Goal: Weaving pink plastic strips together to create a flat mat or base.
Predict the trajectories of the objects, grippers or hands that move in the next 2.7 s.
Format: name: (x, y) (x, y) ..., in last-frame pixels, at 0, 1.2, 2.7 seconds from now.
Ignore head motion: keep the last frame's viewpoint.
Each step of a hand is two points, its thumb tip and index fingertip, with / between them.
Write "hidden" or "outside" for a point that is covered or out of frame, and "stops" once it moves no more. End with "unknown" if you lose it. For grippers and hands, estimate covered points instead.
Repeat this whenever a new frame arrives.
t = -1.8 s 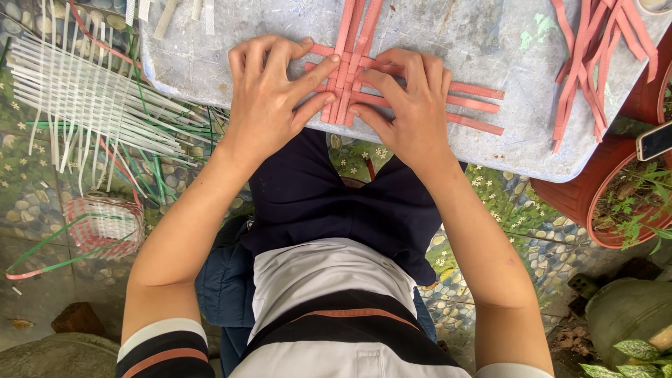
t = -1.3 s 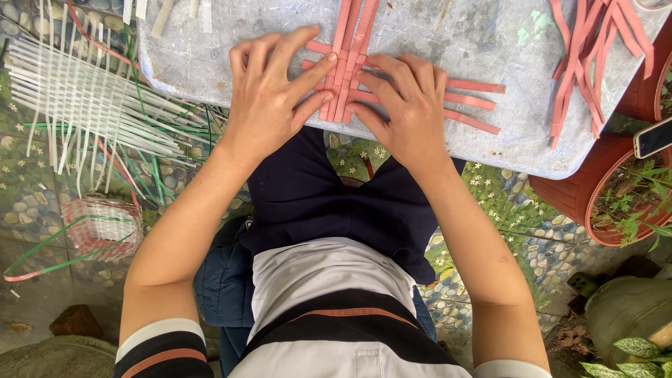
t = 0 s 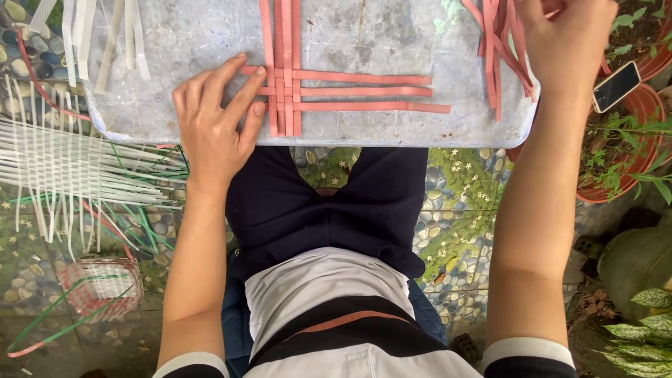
pink plastic strip: hidden (580, 67) (309, 55)
left hand: (261, 99)/(264, 71) (254, 98)/(257, 68) (249, 96)/(240, 59)
right hand: outside (604, 34)/(608, 13) (307, 72)/(310, 35)

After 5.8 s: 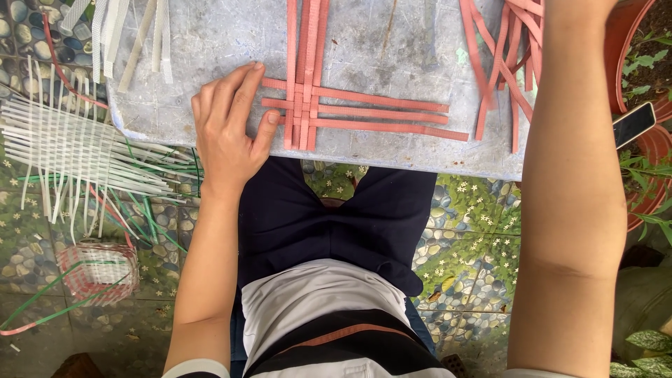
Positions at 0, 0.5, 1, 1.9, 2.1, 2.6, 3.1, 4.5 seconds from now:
pink plastic strip: hidden (572, 112) (457, 203) (434, 188) (466, 120) (353, 54) (362, 54) (360, 72)
left hand: (274, 110)/(263, 67) (258, 153)/(250, 95) (378, 220)/(394, 208) (372, 235)/(383, 221) (328, 179)/(335, 166) (318, 120)/(317, 100) (316, 120)/(315, 104) (317, 125)/(316, 110)

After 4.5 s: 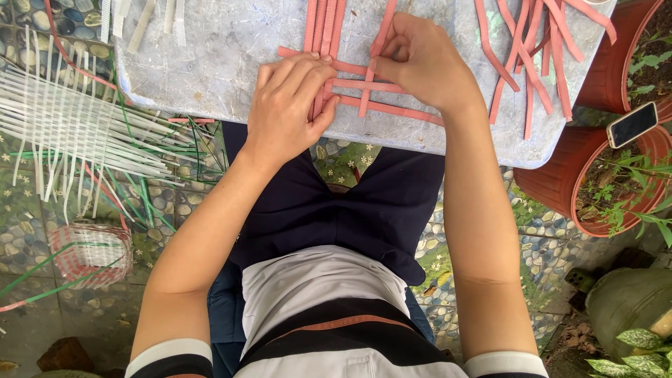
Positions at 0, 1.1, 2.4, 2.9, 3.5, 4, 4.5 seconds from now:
pink plastic strip: (380, 40) (347, 42) (340, 54) stops
left hand: (334, 92)/(334, 76) (333, 102)/(335, 75) (329, 108)/(333, 70) (289, 95)/(327, 59) (286, 98)/(327, 60) (299, 93)/(326, 59) (308, 101)/(316, 46)
right hand: (375, 63)/(389, 57) (350, 42)/(356, 30) (336, 103)/(341, 36) (344, 91)/(342, 36) (343, 97)/(341, 38) stops

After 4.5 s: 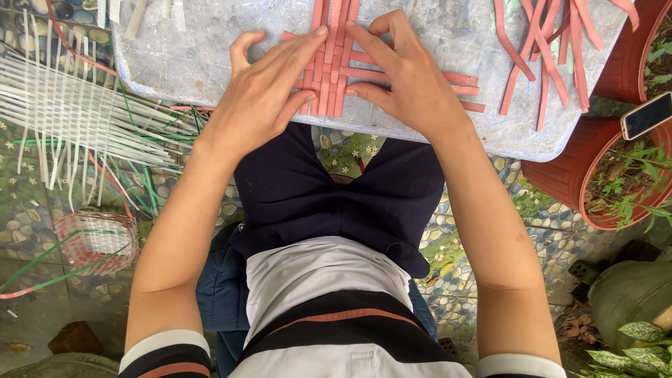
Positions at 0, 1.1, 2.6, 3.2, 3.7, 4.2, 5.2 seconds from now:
left hand: (313, 92)/(321, 34) (317, 98)/(328, 25) (314, 94)/(330, 16) (312, 96)/(329, 13) (311, 94)/(331, 14) stops
right hand: (346, 86)/(348, 23) (347, 89)/(336, 13) (343, 89)/(342, 8) (344, 89)/(341, 8) (341, 87)/(343, 17) (348, 88)/(344, 34) (350, 93)/(344, 38)

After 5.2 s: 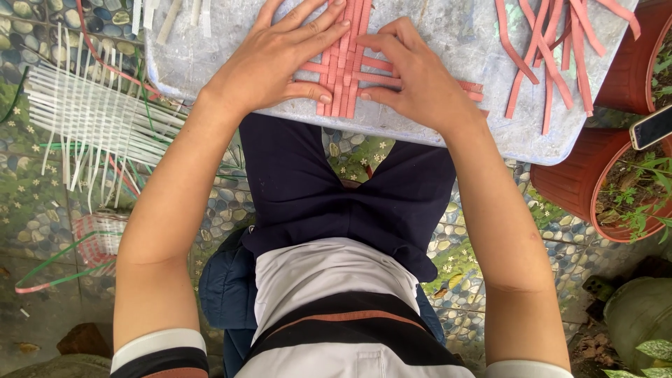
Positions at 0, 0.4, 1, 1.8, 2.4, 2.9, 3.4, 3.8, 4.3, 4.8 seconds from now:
left hand: (328, 104)/(350, 23) (321, 91)/(318, 8) (319, 90)/(322, 59) (319, 86)/(322, 70) (329, 105)/(322, 70) (329, 103)/(327, 55) (330, 103)/(327, 66) (334, 102)/(334, 62) (332, 101)/(333, 65) (327, 92)/(335, 64)
right hand: (362, 95)/(358, 44) (379, 95)/(380, 44) (369, 98)/(373, 63) (357, 109)/(363, 62) (356, 97)/(362, 61) (356, 99)/(361, 59) (356, 99)/(365, 66) (355, 99)/(368, 60) (360, 99)/(370, 63) (521, 41)/(532, 37)

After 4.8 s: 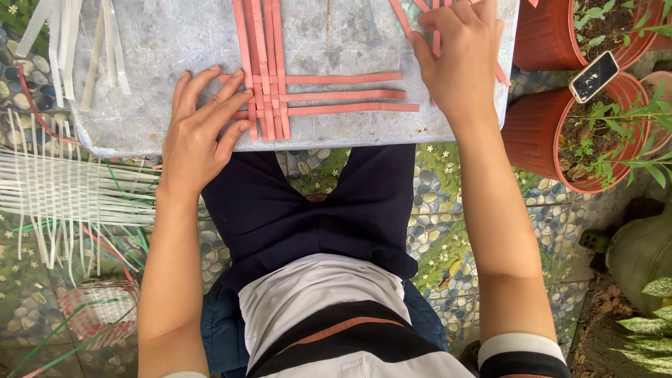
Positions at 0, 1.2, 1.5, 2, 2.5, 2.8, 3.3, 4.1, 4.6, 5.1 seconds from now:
pink plastic strip: hidden hidden hidden (298, 62) (290, 54) (296, 69) (370, 92) (321, 32) (315, 41) (313, 42)
left hand: (249, 119)/(250, 93) (253, 118)/(249, 90) (253, 119)/(248, 90) (244, 117)/(241, 88) (242, 117)/(239, 89) (237, 127)/(228, 80) (308, 169)/(308, 184) (299, 112)/(283, 92) (299, 119)/(285, 107) (285, 116)/(287, 105)
right hand: (418, 33)/(424, 28) outside outside (303, 33)/(306, 47) (294, 25)/(294, 29) (300, 22)/(295, 24) (337, 129)/(331, 129) (335, 17)/(333, 12) (327, 24)/(339, 36) (327, 53)/(317, 37)

